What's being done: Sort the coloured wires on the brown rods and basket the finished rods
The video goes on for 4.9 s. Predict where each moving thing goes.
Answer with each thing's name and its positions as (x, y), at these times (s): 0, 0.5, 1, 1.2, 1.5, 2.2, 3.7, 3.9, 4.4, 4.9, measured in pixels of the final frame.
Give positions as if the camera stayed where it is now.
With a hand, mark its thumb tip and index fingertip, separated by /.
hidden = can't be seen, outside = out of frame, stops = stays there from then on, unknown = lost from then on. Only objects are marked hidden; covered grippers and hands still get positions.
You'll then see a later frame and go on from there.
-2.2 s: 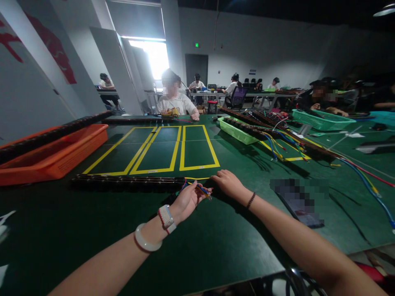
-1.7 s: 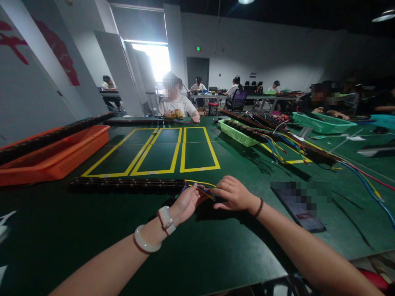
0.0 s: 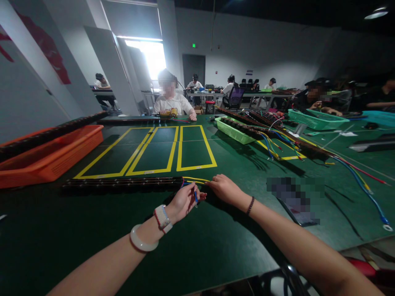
left hand: (196, 183)/(196, 191) (196, 183)/(198, 188) (198, 182)/(203, 189) (201, 183)/(205, 198) (207, 189)/(208, 210) (207, 189)/(208, 211) (207, 188)/(208, 207) (205, 186)/(207, 201) (205, 186)/(209, 205) (203, 183)/(207, 200)
right hand: (210, 187)/(205, 185) (205, 209)/(200, 193) (207, 193)/(202, 190) (209, 188)/(204, 183) (210, 192)/(205, 193) (209, 196)/(208, 195) (205, 191)/(204, 189) (205, 188)/(205, 188) (204, 194)/(204, 190) (206, 196)/(204, 194)

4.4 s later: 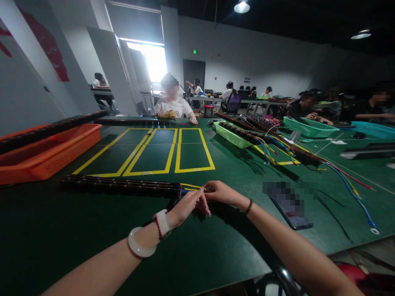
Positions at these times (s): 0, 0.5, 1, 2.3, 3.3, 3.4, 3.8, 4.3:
left hand: (204, 187)/(207, 207) (202, 185)/(205, 202) (198, 184)/(205, 188) (192, 180)/(203, 184) (192, 183)/(202, 179) (192, 182)/(202, 180) (192, 183)/(198, 186) (192, 183)/(199, 186)
right hand: (202, 196)/(202, 192) (204, 198)/(203, 196) (207, 187)/(205, 187) (205, 194)/(197, 188) (193, 193)/(193, 198) (194, 192)/(193, 198) (197, 193)/(202, 195) (198, 190)/(202, 192)

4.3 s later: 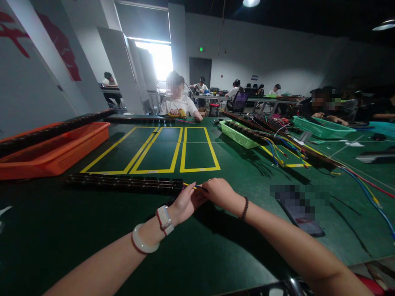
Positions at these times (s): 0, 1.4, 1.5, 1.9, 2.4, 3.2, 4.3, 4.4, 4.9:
right hand: (203, 191)/(207, 193) (209, 204)/(219, 200) (212, 212)/(219, 207) (219, 196)/(217, 198) (218, 173)/(220, 173) (204, 186)/(207, 185) (202, 199)/(200, 195) stops

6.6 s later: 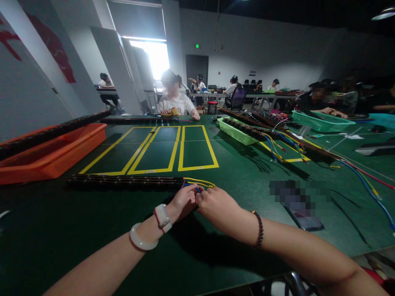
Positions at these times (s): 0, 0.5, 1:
left hand: (199, 186)/(202, 189) (204, 187)/(209, 199) (207, 199)/(206, 213)
right hand: (200, 211)/(201, 204) (213, 193)/(211, 195) (209, 198)/(210, 201)

